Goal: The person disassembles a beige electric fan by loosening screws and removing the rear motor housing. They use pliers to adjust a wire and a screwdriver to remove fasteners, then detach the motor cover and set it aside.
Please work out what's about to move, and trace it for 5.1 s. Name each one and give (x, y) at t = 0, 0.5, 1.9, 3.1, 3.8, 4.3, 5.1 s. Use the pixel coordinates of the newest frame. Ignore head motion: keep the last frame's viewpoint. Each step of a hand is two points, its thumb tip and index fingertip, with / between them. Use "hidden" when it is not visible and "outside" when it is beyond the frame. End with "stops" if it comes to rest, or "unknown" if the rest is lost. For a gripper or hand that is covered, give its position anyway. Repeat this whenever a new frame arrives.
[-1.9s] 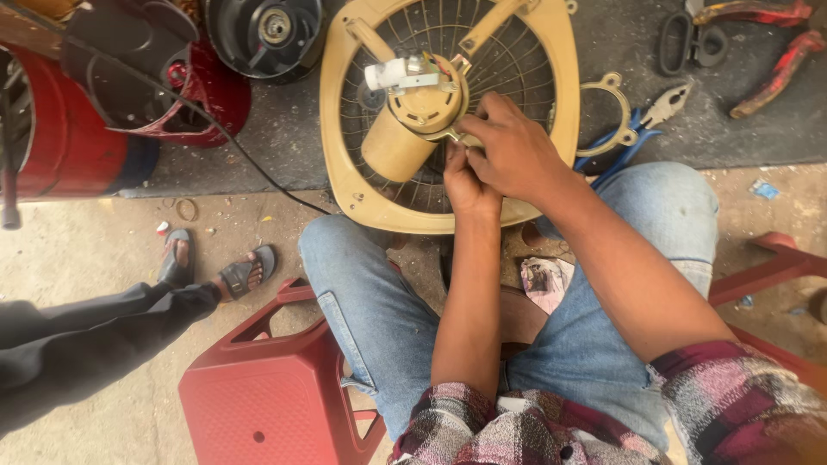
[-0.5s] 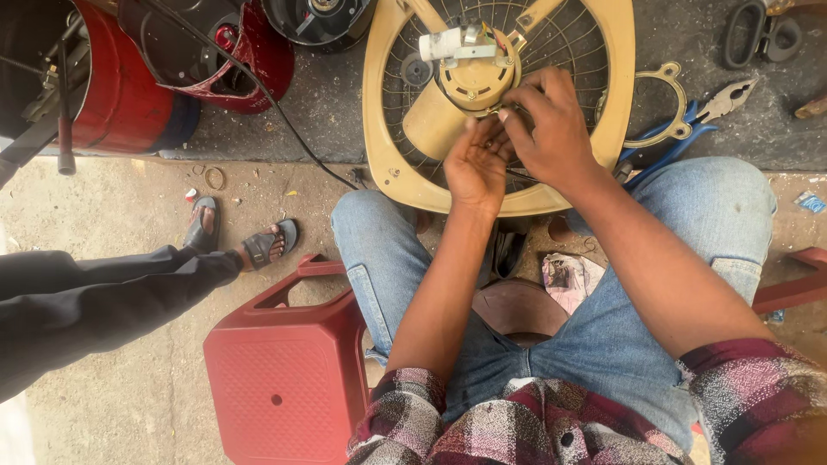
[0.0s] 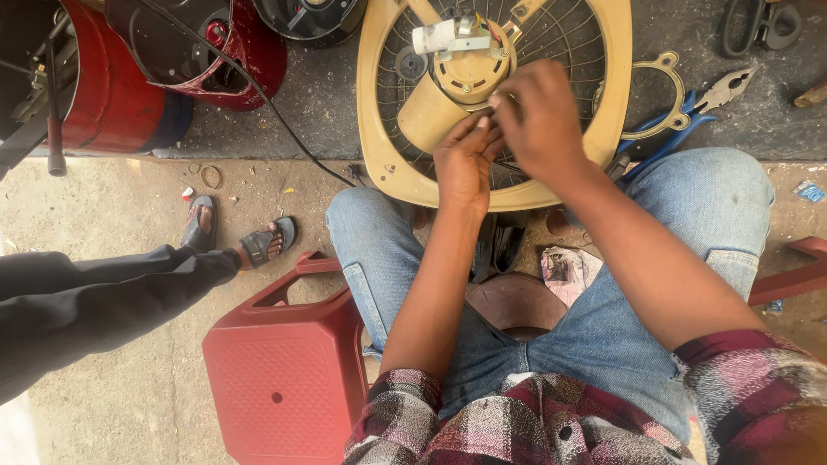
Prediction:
small brass nut: (519, 92) (541, 81) hidden hidden hidden hidden hidden
left hand: (483, 120)/(492, 110) (501, 115)/(499, 109) (496, 113)/(500, 112) (490, 100)/(498, 102) (488, 98)/(492, 95) (494, 95)/(498, 98) (497, 94)/(503, 102)
right hand: (498, 98)/(508, 95) (553, 75)/(551, 76) (516, 105)/(512, 83) (520, 120)/(519, 101) (516, 115)/(510, 97) (522, 114)/(520, 103) (522, 112)/(523, 104)

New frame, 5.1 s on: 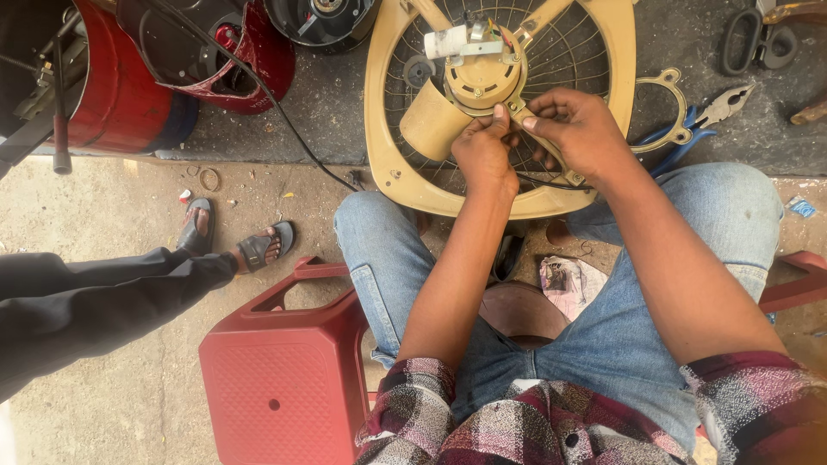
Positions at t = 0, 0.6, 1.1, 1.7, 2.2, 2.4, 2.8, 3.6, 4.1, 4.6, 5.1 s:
left hand: (500, 105)/(506, 112) (514, 119)/(504, 113) (513, 119)/(503, 116) (505, 120)/(501, 118) (503, 120)/(499, 118) (503, 118)/(500, 117) (502, 116)/(496, 119) (496, 119)/(496, 120) (480, 115)/(489, 112) (483, 113)/(497, 113) (485, 110)/(500, 113)
right hand: (526, 122)/(527, 115) (524, 126)/(524, 121) (522, 125)/(520, 120) (519, 127)/(517, 126) (517, 127)/(517, 125) (521, 130)/(523, 118) (521, 135)/(524, 116) (507, 146)/(511, 121) (482, 149)/(483, 134) (519, 113)/(526, 107) (509, 113)/(510, 102)

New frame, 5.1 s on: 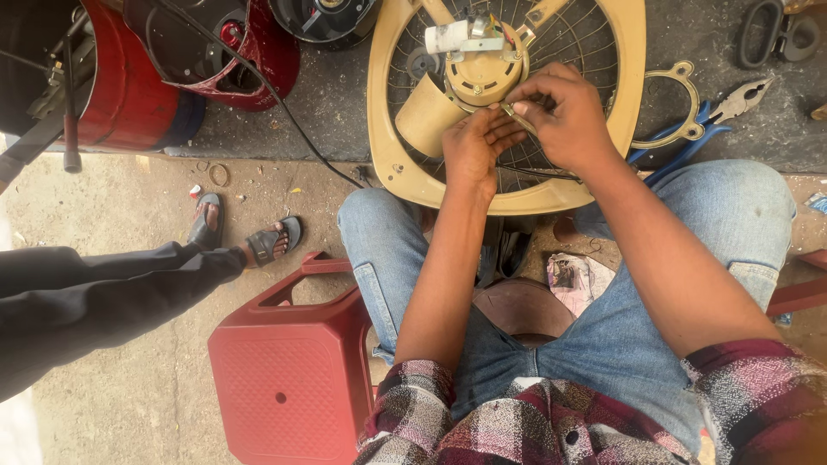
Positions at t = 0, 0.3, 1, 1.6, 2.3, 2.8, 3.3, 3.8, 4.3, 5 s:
right hand: (516, 108)/(516, 98) (517, 101)/(518, 98) (516, 114)/(524, 97) (510, 118)/(532, 100) (516, 126)/(525, 97) (515, 124)/(524, 95) (516, 128)/(528, 102) (515, 127)/(532, 113) (513, 112)/(522, 102) (513, 117)/(524, 99)

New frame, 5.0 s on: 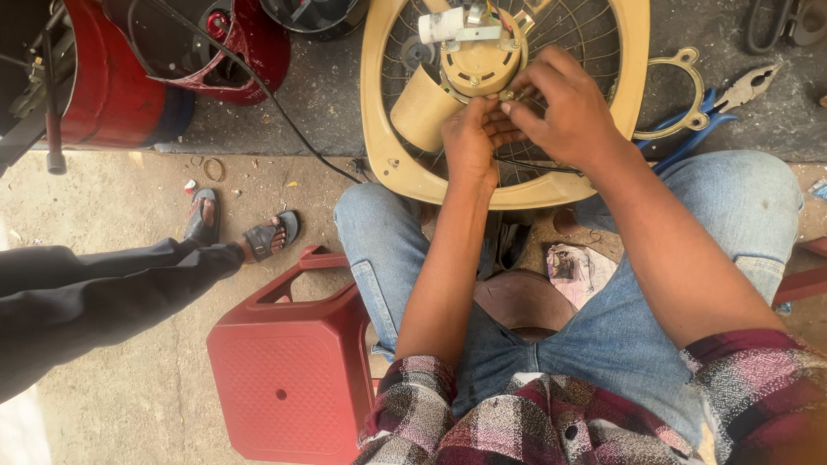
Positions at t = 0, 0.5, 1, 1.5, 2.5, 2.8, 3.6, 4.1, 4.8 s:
beige electric fan: (499, 59) (499, 61) (499, 59) (500, 55) (514, 48) stops
blue-handled pliers: (715, 107) (715, 107) (715, 107) (745, 95) (569, 64) (569, 62) (580, 82) (575, 59) (575, 82)
small brass nut: (507, 94) (511, 93) (516, 91) (516, 91) (528, 84) (533, 82) stops
left hand: (484, 96)/(503, 98) (481, 96)/(499, 96) (496, 94)/(508, 95) (502, 90)/(515, 91) (504, 84)/(525, 85) (504, 86)/(529, 86) (509, 83)/(535, 84) stops
right hand: (512, 107)/(523, 88) (507, 100)/(525, 91) (705, 125)/(785, 85) (742, 119)/(740, 122) (665, 36)/(650, 16) (662, 24)/(660, 11) (687, 86)/(648, 50) (660, 25)/(630, 11) (679, 92)/(666, 62)

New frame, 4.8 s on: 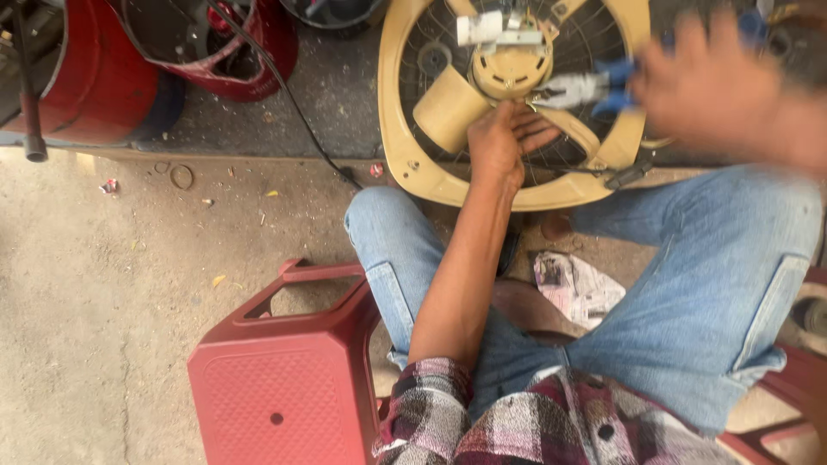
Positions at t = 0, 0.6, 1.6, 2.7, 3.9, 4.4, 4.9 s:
blue-handled pliers: (596, 88) (595, 83) (597, 76) (598, 100) (586, 129) (697, 124) (710, 135)
left hand: (510, 99)/(533, 100) (512, 103)/(528, 107) (514, 100)/(529, 102) (516, 100)/(533, 104) (530, 109)/(538, 107) (575, 113)/(566, 95) (521, 109)/(550, 92)
right hand: (669, 106)/(656, 80) (663, 93)/(637, 69) (668, 87)/(641, 65) (650, 136)/(649, 105) (621, 191)/(627, 156) (653, 192)/(657, 155) (655, 184)/(660, 154)

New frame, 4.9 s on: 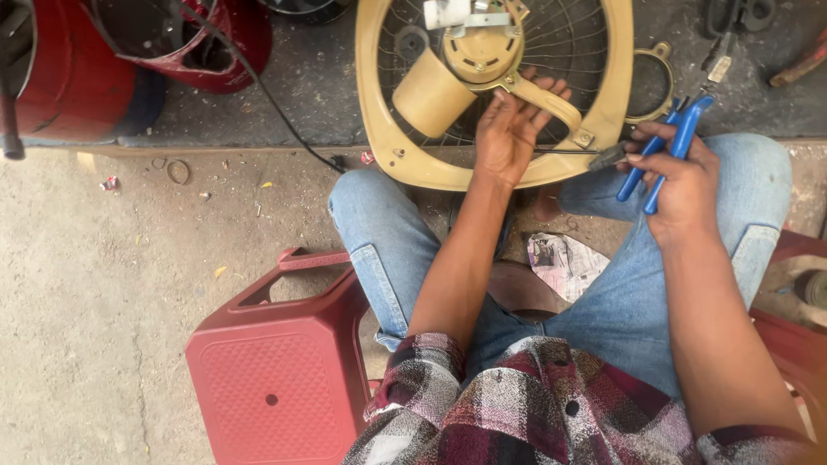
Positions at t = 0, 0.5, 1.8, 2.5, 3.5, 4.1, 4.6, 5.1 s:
beige electric fan: (492, 45) (499, 38) (503, 29) (509, 32) (511, 28) (512, 31) (506, 38) (506, 42)
blue-handled pliers: (694, 106) (651, 118) (606, 115) (603, 87) (578, 78) (579, 68) (571, 55) (573, 77)
small brass nut: (509, 80) (509, 80) (509, 80) (509, 80) (522, 61) (519, 62) (513, 72) (513, 72)
left hand: (503, 87)/(532, 69) (501, 75)/(535, 76) (507, 68)/(535, 64) (510, 67)/(540, 67) (517, 71)/(539, 69) (520, 72)/(534, 74) (510, 78)/(526, 82) (512, 85)/(513, 94)
right hand: (640, 158)/(645, 127) (598, 158)/(614, 130) (580, 166)/(598, 141) (616, 143)/(617, 108) (616, 128)/(602, 93) (620, 104)/(615, 77) (635, 69)/(610, 47) (619, 109)/(610, 80)

